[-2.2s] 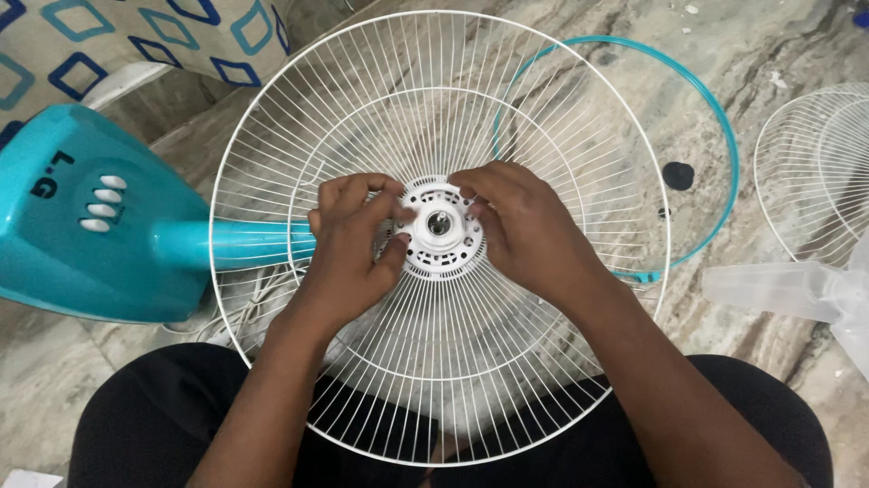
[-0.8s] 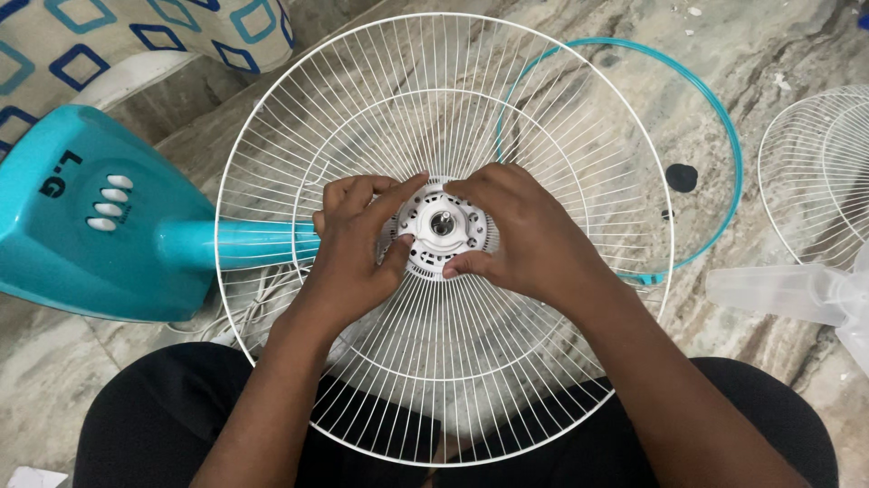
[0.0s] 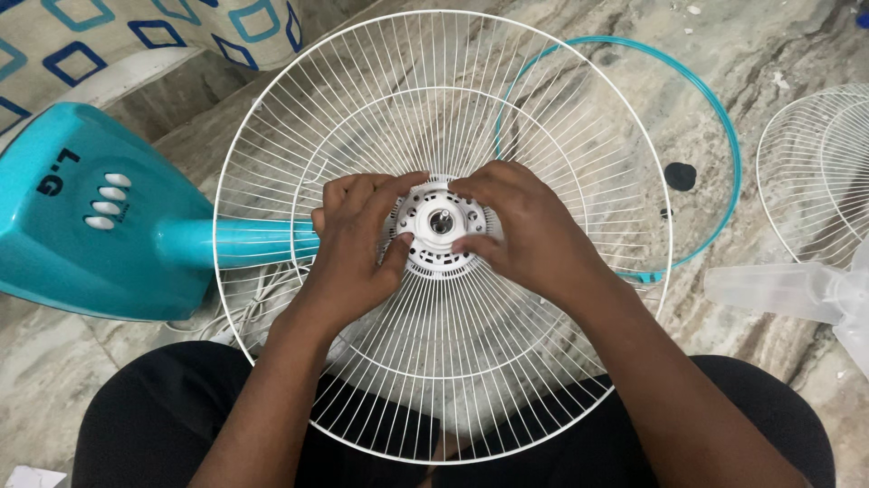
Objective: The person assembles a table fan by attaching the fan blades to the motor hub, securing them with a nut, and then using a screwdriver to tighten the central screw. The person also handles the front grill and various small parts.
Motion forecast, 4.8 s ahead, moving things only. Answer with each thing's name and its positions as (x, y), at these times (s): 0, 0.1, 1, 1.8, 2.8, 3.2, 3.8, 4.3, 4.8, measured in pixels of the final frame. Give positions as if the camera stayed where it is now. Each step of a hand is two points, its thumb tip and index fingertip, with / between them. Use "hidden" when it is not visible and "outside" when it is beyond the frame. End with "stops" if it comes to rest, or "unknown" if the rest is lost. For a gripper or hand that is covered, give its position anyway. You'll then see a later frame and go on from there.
white plastic lock nut: (440, 221) (440, 220) (441, 221) (441, 196) (760, 91) (778, 148) (672, 185) (661, 192) (650, 200)
left hand: (408, 249)/(424, 184) (407, 247)/(425, 182) (433, 261)/(431, 204) (438, 237)/(423, 166) (732, 95)/(733, 60) (777, 121)/(752, 143) (649, 123)/(658, 168) (733, 67)/(718, 102) (658, 52)/(649, 62)
right hand: (455, 255)/(451, 196) (458, 243)/(451, 192) (463, 249)/(460, 206) (462, 213)/(452, 167) (787, 99)/(791, 84) (797, 156)/(801, 147) (676, 182)/(676, 185) (717, 149)/(712, 148) (732, 89)/(737, 71)

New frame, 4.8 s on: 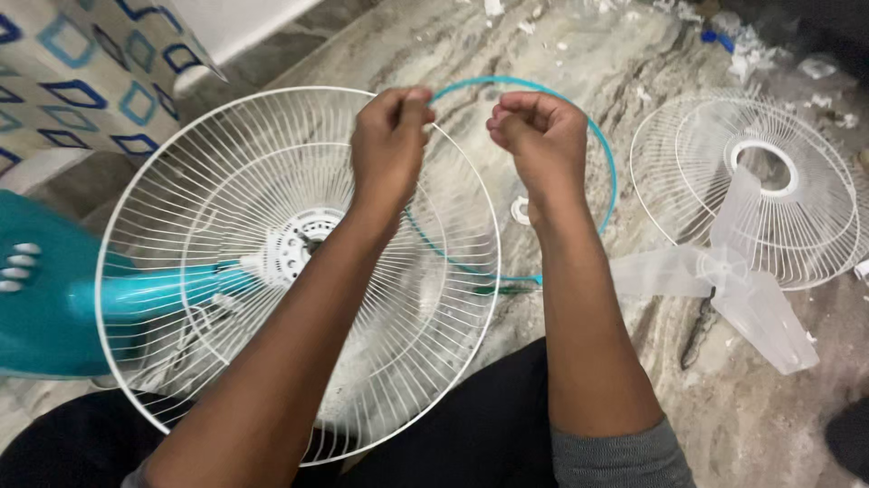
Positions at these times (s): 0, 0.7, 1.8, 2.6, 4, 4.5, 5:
white wire rear fan grill with perforated hub: (306, 258) (306, 258) (306, 258) (306, 258) (306, 258) (327, 260) (329, 255)
left hand: (420, 96)/(429, 103) (321, 262)/(310, 226) (293, 288)/(277, 239) (297, 292)/(287, 249) (159, 271)/(83, 226) (104, 268)/(108, 257) (88, 263)/(121, 259)
right hand: (500, 116)/(502, 102) (324, 256)/(314, 225) (313, 269)/(306, 238) (311, 269)/(306, 245) (333, 291)/(326, 221) (415, 234)/(416, 208) (473, 221)/(498, 183)

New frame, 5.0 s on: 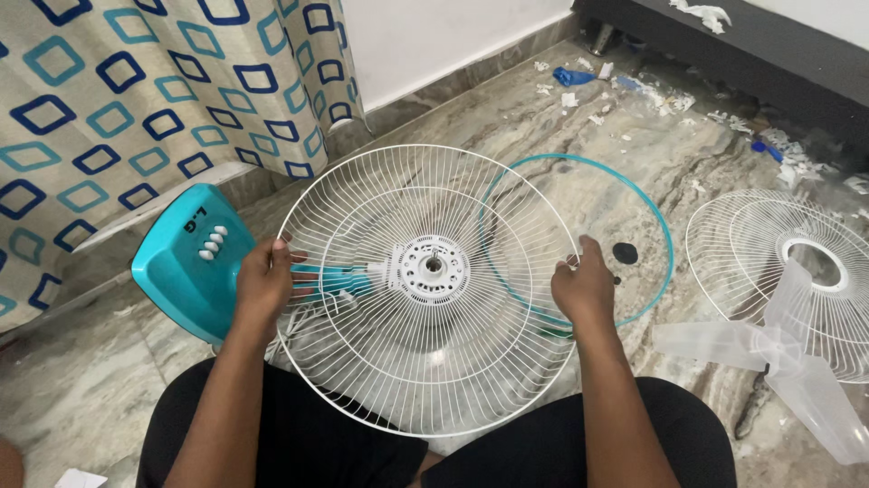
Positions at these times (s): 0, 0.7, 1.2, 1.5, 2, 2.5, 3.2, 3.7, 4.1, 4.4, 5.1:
white wire rear fan grill with perforated hub: (432, 274) (434, 243) (452, 210) (498, 155) (546, 150) (585, 144) (603, 160) (593, 154) (663, 174) (714, 206) (765, 236)
left hand: (282, 241)/(292, 245) (265, 219)/(284, 222) (246, 166)/(275, 178) (303, 174)/(348, 169) (439, 213)/(422, 177) (489, 190)/(462, 168) (519, 186)/(486, 183) (527, 217)/(486, 182) (567, 193)/(546, 176) (595, 200)/(586, 206) (532, 192)/(518, 190)
right hand: (562, 264)/(585, 237) (596, 234)/(597, 220) (627, 247)/(596, 208) (646, 249)/(633, 214) (652, 238)/(670, 201) (653, 235)/(636, 212) (645, 245)/(633, 225) (707, 229)/(679, 227) (726, 260)/(723, 260) (748, 276)/(735, 269) (740, 279)/(734, 286)

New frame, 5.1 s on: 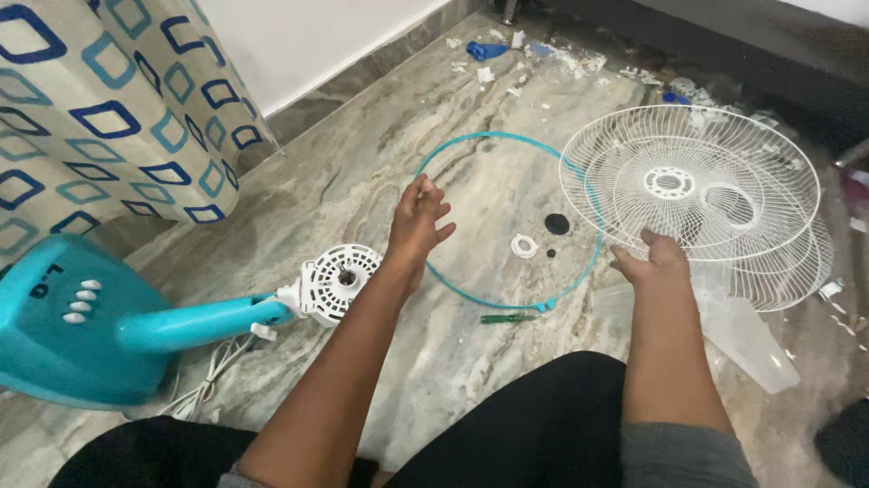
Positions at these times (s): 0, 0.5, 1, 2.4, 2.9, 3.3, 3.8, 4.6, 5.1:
white wire rear fan grill with perforated hub: (672, 182) (551, 128) stops
green-handled screwdriver: (506, 319) (506, 319) (478, 325) (337, 221) (335, 235) (338, 238) (329, 245) stops
left hand: (431, 183)/(423, 180) (416, 201)/(400, 187) (412, 267)/(411, 218) (352, 320)/(324, 245) (356, 325)/(336, 269) (356, 325)/(338, 275) stops
right hand: (651, 230)/(649, 237) (512, 280)/(509, 284) (491, 320)/(484, 304) (336, 235)/(355, 211) (335, 255)/(349, 230) (339, 256)/(349, 234) (332, 264)/(337, 244) (338, 253)/(317, 233) (328, 260)/(329, 221)

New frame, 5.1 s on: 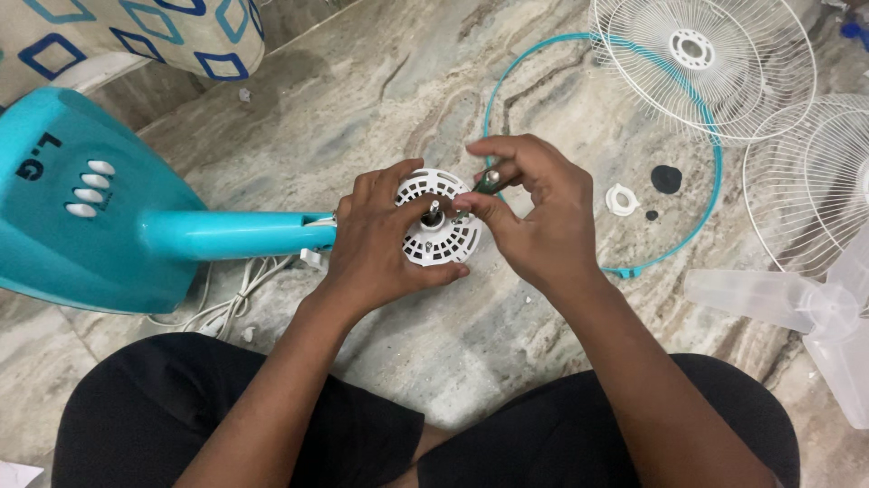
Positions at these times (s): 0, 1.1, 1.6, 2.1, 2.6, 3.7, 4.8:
green-handled screwdriver: (485, 184) (476, 195) (473, 187) (475, 189) (465, 201) (476, 189) (476, 194)
right hand: (455, 202)/(471, 148) (443, 217)/(455, 176) (459, 199)/(457, 163) (462, 196)/(464, 163) (444, 225)/(450, 179) (468, 196)/(461, 161) (454, 207)/(456, 172)

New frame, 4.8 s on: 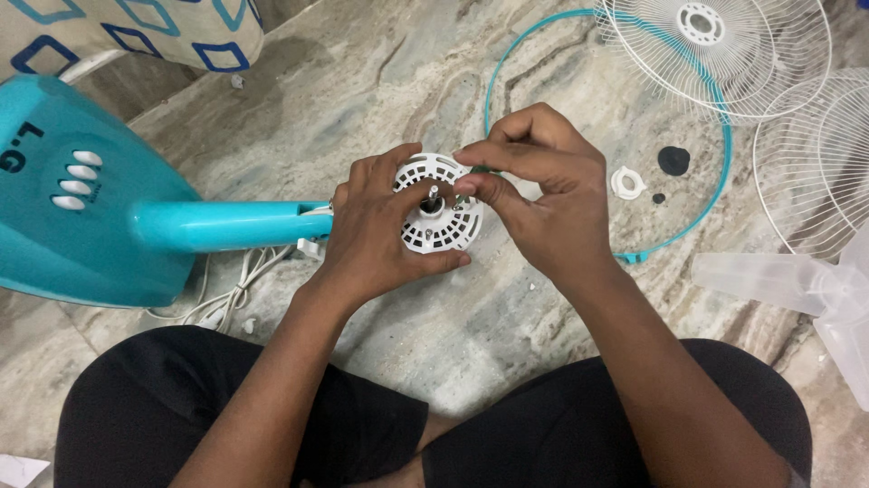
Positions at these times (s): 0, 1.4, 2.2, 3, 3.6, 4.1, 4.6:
green-handled screwdriver: (477, 174) (474, 173) (475, 172) (487, 177) (514, 157) (487, 200) (503, 197)
left hand: (464, 274)/(442, 210) (464, 270)/(446, 203) (465, 272)/(447, 209) (431, 276)/(425, 187) (432, 282)/(419, 185) (451, 260)/(432, 178) (452, 252)/(430, 177)
right hand: (454, 188)/(455, 150) (484, 166)/(461, 140) (472, 174)/(464, 138) (465, 192)/(491, 161) (491, 152)/(504, 139) (461, 211)/(464, 199) (461, 206)/(456, 202)

